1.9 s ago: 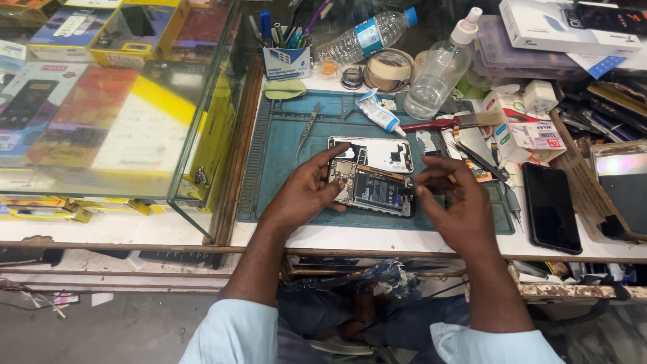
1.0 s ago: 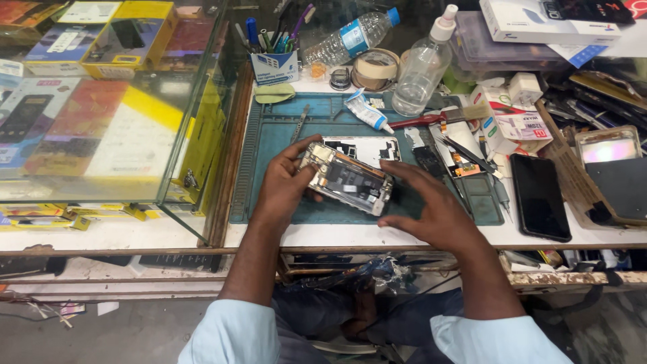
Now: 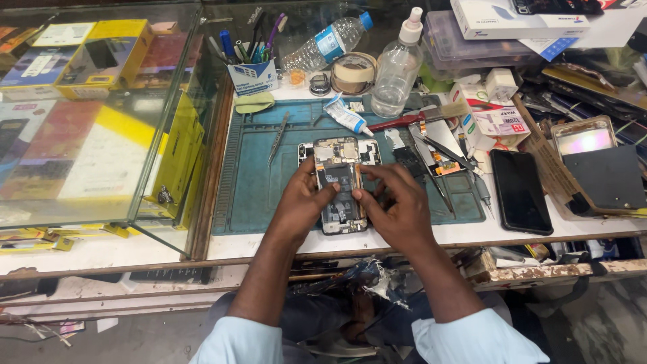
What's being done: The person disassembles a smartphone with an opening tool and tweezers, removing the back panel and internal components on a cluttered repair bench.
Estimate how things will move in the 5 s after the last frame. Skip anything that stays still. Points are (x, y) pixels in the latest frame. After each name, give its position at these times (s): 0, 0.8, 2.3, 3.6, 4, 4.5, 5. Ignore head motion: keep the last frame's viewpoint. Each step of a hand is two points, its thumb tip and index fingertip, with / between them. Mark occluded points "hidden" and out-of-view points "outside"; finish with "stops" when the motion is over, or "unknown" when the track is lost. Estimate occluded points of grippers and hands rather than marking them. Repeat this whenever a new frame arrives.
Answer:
opened smartphone with exposed battery: (340, 186) (343, 189) (344, 194) (343, 201) stops
clear spray bottle with white nozzle: (397, 70) (397, 70) (397, 70) (431, 213) (415, 200) (384, 199) (382, 198)
right hand: (354, 194)/(361, 166) (343, 208)/(336, 177) (397, 91)/(457, 22) (447, 180)/(419, 117) (373, 201)/(381, 125) (365, 205)/(350, 155) (360, 208)/(346, 157)

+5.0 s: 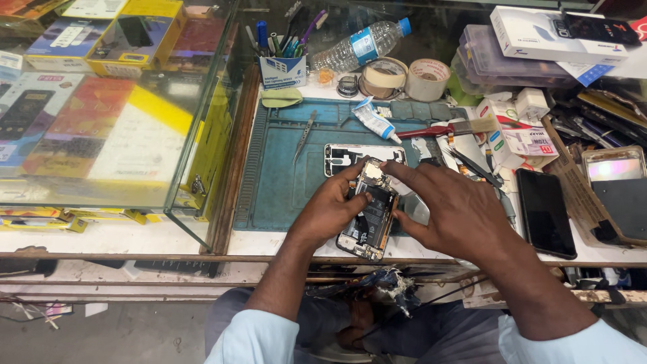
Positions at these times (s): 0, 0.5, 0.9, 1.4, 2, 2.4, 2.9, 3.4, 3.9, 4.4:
clear spray bottle with white nozzle: (417, 207) (448, 220) (451, 218) (495, 77) (455, 75) stops
right hand: (396, 215)/(388, 162) (415, 220)/(415, 158) (417, 218)/(424, 151) (473, 76)/(563, 3) (465, 70)/(502, 7) (491, 131)/(483, 118) (449, 138)/(443, 125) (510, 150)/(503, 141) (491, 167)/(488, 165) (479, 164)/(490, 167)

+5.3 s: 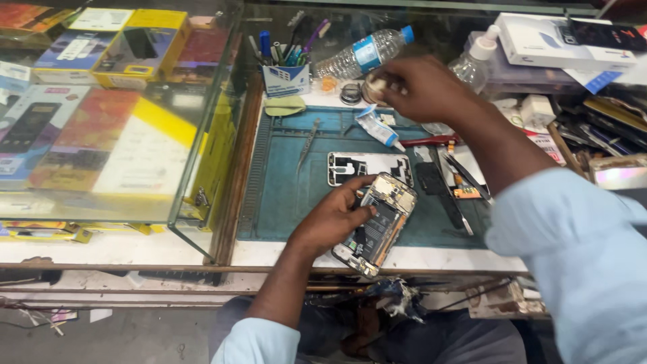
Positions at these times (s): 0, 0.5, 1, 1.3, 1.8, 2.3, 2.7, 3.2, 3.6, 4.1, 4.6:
opened smartphone with exposed battery: (375, 224) (375, 221) (376, 223) (374, 224) (377, 229) (375, 234) (375, 232) (373, 234) (376, 237) stops
purple toothbrush: (314, 38) (308, 28) (497, 62) (463, 189) (462, 212) (458, 215) (469, 206) (460, 216) (465, 212) (448, 190) (451, 193)
left hand: (375, 211)/(378, 179) (376, 206)/(378, 174) (377, 209)/(378, 177) (376, 212)/(380, 179) (379, 217)/(388, 184) (382, 222)/(390, 190) (379, 222)/(391, 190) (381, 223)/(393, 195) (382, 228)/(398, 197) (381, 231)/(402, 204) (382, 232)/(403, 207)
right hand: (381, 96)/(380, 78) (310, 45)/(310, 15) (479, 43)/(484, 33) (446, 196)/(443, 179) (436, 221)/(429, 210) (435, 224)/(427, 217) (440, 220)/(435, 213) (431, 228)/(430, 220) (436, 222)/(431, 214) (424, 209)/(416, 204) (421, 212)/(415, 206)

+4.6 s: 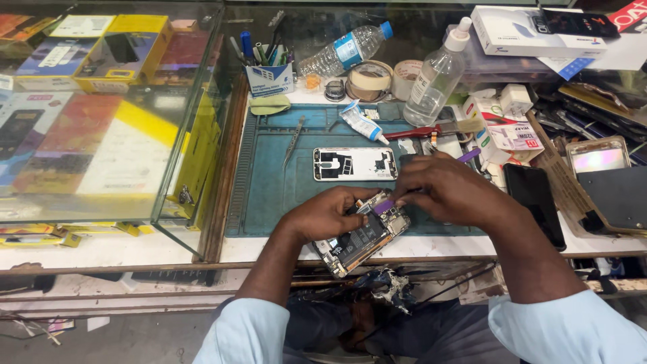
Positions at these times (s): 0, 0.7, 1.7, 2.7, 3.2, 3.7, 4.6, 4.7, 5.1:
opened smartphone with exposed battery: (361, 234) (363, 230) (355, 227) (358, 231) (355, 232) (356, 231) (355, 223) (354, 220) (355, 214)
purple toothbrush: (428, 181) (452, 195) (424, 204) (444, 195) (441, 196) (439, 199) (443, 221) (426, 218) (400, 197)
left hand: (366, 224)/(387, 198) (363, 217)/(381, 191) (365, 189)/(374, 198) (373, 200)/(378, 209) (371, 200)/(372, 213) (372, 198)/(379, 206) (360, 184)/(369, 193) (358, 183)/(368, 191) (355, 179)/(364, 185)
right hand: (402, 201)/(396, 196) (420, 197)/(418, 180) (391, 211)/(399, 199) (421, 215)/(406, 207) (423, 215)/(405, 207) (421, 216)/(404, 207) (407, 216)/(415, 201) (390, 216)/(401, 205) (376, 205)/(386, 192)

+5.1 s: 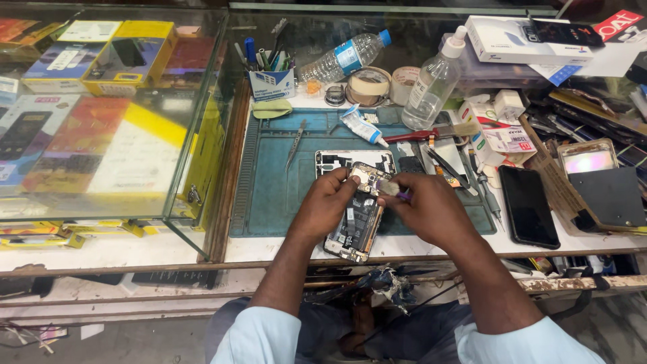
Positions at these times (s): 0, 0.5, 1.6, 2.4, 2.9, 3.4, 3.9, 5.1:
purple toothbrush: (402, 195) (397, 195) (408, 212) (394, 212) (445, 186) (431, 190) (433, 193) (422, 204)
left hand: (358, 178)/(367, 184) (359, 179)/(365, 186) (358, 177)/(366, 181) (356, 178)/(365, 179) (369, 200)/(370, 178) stops
right hand: (379, 203)/(389, 191) (378, 204)/(387, 192) (377, 214)/(382, 194) (363, 216)/(397, 201) (421, 188)/(423, 181) (417, 198)/(408, 190) (422, 199)/(414, 193) (396, 201)/(405, 188)

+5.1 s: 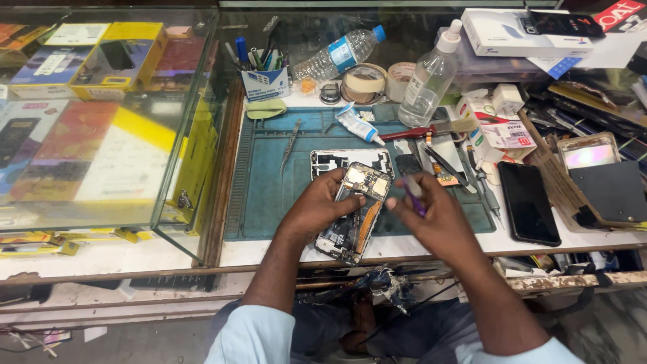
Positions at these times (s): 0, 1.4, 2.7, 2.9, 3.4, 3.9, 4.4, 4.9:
purple toothbrush: (418, 204) (404, 201) (407, 209) stops
left hand: (364, 202)/(367, 184) (371, 209)/(370, 185) (371, 215)/(372, 185) stops
right hand: (391, 202)/(400, 188) (381, 199)/(380, 201) (377, 203)/(380, 200) (376, 204)/(380, 199) (377, 205)/(380, 202) (376, 209)/(377, 198) (377, 205)/(379, 200) (378, 203)/(380, 200)

